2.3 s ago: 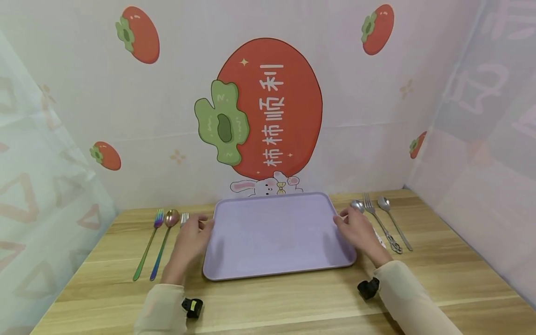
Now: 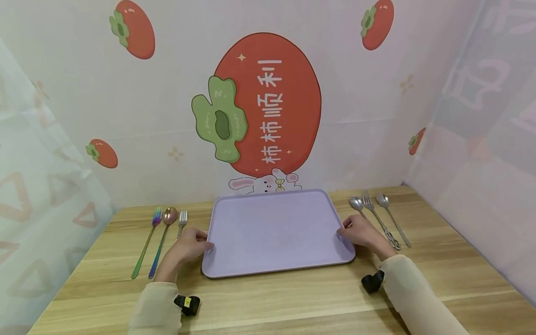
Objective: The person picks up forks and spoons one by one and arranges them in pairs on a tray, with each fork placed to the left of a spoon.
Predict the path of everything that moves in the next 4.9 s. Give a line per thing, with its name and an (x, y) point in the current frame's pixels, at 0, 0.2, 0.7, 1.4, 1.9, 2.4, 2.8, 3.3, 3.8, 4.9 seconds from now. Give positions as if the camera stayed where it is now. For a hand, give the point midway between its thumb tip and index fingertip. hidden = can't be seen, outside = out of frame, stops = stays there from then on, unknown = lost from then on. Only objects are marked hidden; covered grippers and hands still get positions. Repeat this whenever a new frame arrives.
left hand: (204, 244) (205, 246) (203, 246) (202, 247) (202, 246) (202, 246) (202, 244) (196, 238) (192, 237) (160, 227)

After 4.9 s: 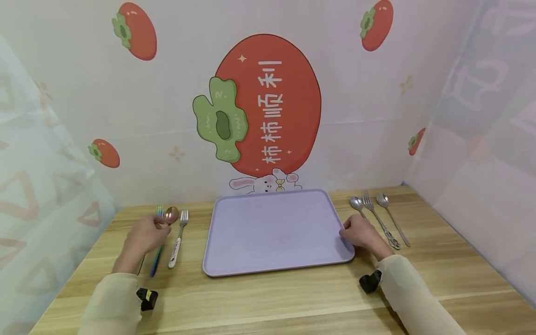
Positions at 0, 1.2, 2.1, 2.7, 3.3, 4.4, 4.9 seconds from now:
left hand: (161, 226) (140, 241) (137, 247) (139, 243) (138, 243) (141, 243) (143, 244)

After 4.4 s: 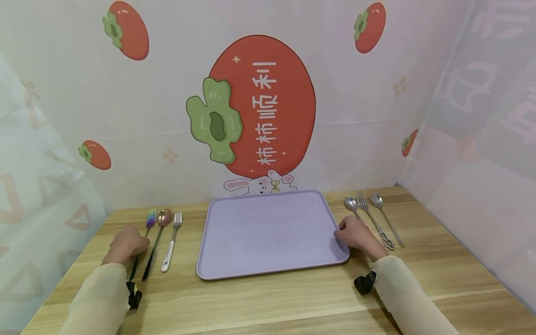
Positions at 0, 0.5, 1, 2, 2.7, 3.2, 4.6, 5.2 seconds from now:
iridescent rainbow fork: (142, 244) (142, 243) (142, 245) (143, 239) (150, 231) (160, 227) (194, 224) (209, 225)
left hand: (133, 247) (135, 248) (138, 245) (138, 241) (148, 234) (159, 231) (186, 229) (204, 229)

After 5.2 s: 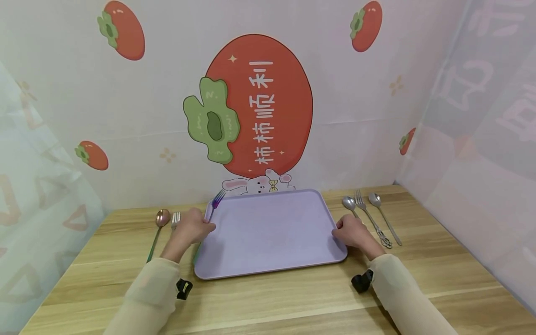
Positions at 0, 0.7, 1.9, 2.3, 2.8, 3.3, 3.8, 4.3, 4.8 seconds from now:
iridescent rainbow fork: (207, 225) (211, 233) (215, 240) stops
left hand: (202, 229) (209, 233) (212, 239) stops

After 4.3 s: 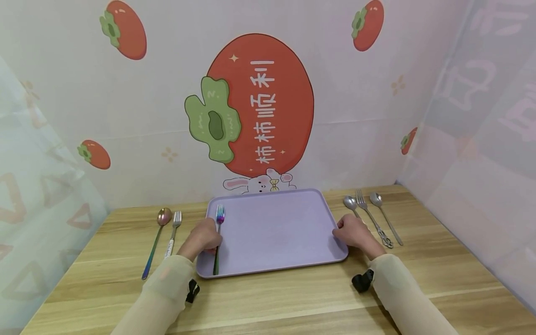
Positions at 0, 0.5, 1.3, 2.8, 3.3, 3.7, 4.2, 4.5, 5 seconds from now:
left hand: (210, 240) (210, 241) (210, 241) (212, 242) (213, 238) (218, 238) (212, 229) (202, 229) (188, 226)

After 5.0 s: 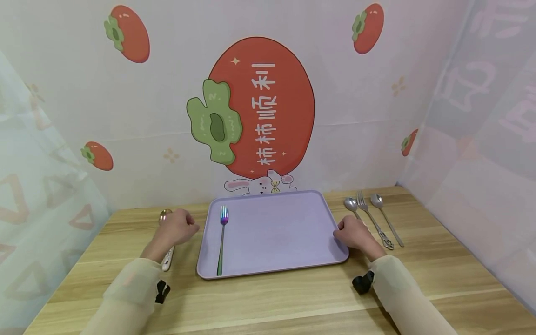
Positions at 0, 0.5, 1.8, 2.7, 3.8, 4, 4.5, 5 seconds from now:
left hand: (189, 227) (173, 230) (154, 234) (148, 243) stops

